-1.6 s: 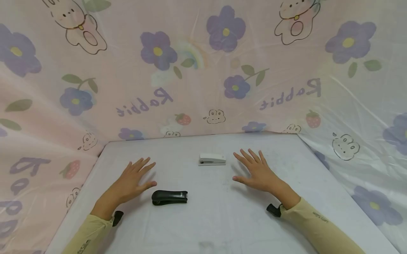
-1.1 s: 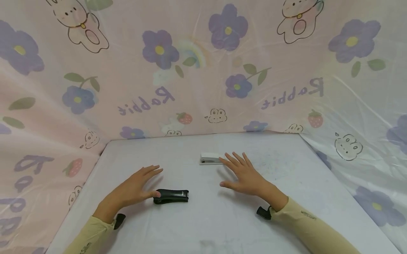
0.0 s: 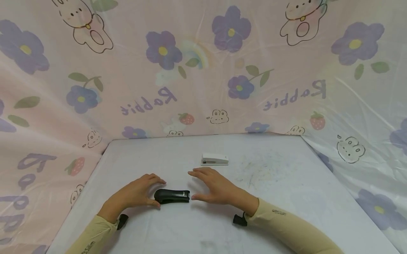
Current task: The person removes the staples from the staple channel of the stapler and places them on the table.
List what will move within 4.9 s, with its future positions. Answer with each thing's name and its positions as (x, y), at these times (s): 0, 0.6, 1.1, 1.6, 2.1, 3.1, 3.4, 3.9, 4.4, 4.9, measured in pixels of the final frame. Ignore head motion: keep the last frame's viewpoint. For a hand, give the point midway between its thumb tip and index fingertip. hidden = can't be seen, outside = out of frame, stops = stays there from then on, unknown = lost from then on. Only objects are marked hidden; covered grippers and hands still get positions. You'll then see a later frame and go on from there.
right hand: (192, 187) (180, 192) (169, 197) (164, 198) (166, 198) (167, 195) (170, 194) (182, 190) (190, 190) (197, 191)

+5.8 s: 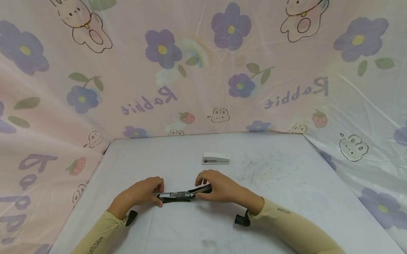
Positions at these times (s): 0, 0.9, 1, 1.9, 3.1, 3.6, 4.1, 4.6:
strip of silver staples: (165, 195) (165, 195) (165, 195) (165, 195) (164, 196) (165, 196) (166, 195) (171, 204)
right hand: (198, 193) (177, 198) (176, 198) (172, 202) (170, 198) (168, 196) (171, 196) (175, 206)

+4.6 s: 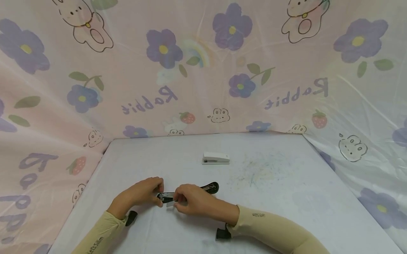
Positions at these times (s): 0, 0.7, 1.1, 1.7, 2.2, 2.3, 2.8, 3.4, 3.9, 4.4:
strip of silver staples: (171, 204) (175, 212) stops
left hand: (162, 201) (162, 201) (163, 202) (163, 202) (172, 180) (175, 175) (192, 161) (203, 161) stops
right hand: (175, 206) (179, 214) (182, 215) (180, 215) (203, 168) (207, 163) (211, 154) (210, 155) stops

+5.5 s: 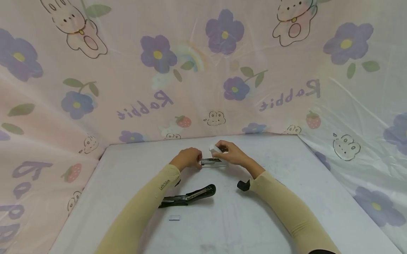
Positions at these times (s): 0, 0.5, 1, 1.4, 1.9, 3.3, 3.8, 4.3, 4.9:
right hand: (215, 153) (224, 152) (232, 152) (232, 151) (239, 154) (225, 155) (216, 161) (215, 163) (213, 164)

